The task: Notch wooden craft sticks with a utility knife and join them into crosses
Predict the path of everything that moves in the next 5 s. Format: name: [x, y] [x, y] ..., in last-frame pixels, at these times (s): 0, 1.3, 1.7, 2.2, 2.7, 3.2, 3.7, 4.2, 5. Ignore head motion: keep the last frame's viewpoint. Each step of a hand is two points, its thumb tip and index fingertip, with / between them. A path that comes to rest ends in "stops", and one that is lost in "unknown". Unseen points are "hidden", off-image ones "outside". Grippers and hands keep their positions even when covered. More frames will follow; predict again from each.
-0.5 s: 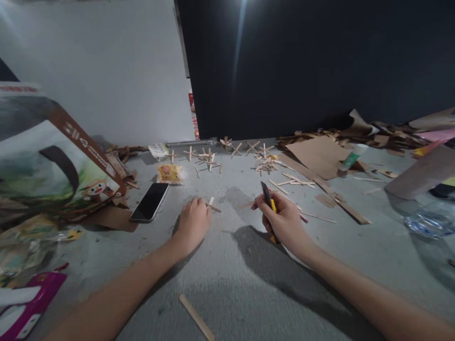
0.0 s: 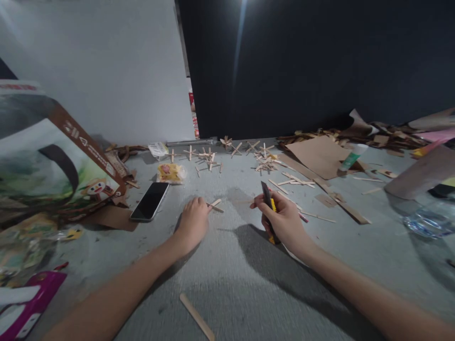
yellow and black utility knife: [271, 210] [271, 218] [268, 221] [269, 220] [269, 221] stops
short wooden craft stick: [245, 203] [246, 203] [247, 212] [247, 203] [247, 204] [248, 206] [249, 207] [245, 207] [236, 224]
wooden craft stick cross: [213, 206] [225, 199] [225, 205] [228, 202] [231, 206] [233, 208] [233, 207] [232, 208] [235, 215]
left hand: [207, 206]/[208, 212] [231, 205]/[221, 204] [229, 202]/[217, 190] [232, 205]/[222, 201] [235, 208]/[227, 206] [234, 206]/[227, 210] [234, 206]/[226, 209] [235, 207]/[225, 211] [243, 222]/[225, 219]
right hand: [254, 198]/[258, 204] [256, 203]/[256, 206] [252, 208]/[253, 213] [256, 204]/[255, 209] [253, 205]/[253, 214] [252, 205]/[254, 221] [251, 206]/[253, 224] [251, 208]/[258, 222] [248, 218]/[250, 229]

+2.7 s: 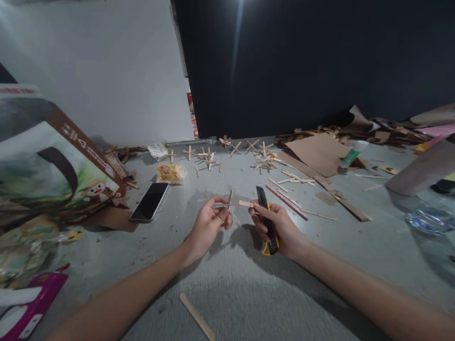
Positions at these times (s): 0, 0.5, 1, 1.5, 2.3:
short wooden craft stick: [246, 204] [246, 205] [248, 206] [244, 207] [235, 223]
left hand: [234, 207]/[226, 205] [233, 206]/[226, 209] [232, 205]/[225, 208] [233, 206]/[224, 211] [241, 221]/[224, 218]
right hand: [252, 204]/[252, 213] [250, 204]/[253, 220] [249, 205]/[252, 223] [249, 207]/[256, 221] [246, 217]/[249, 228]

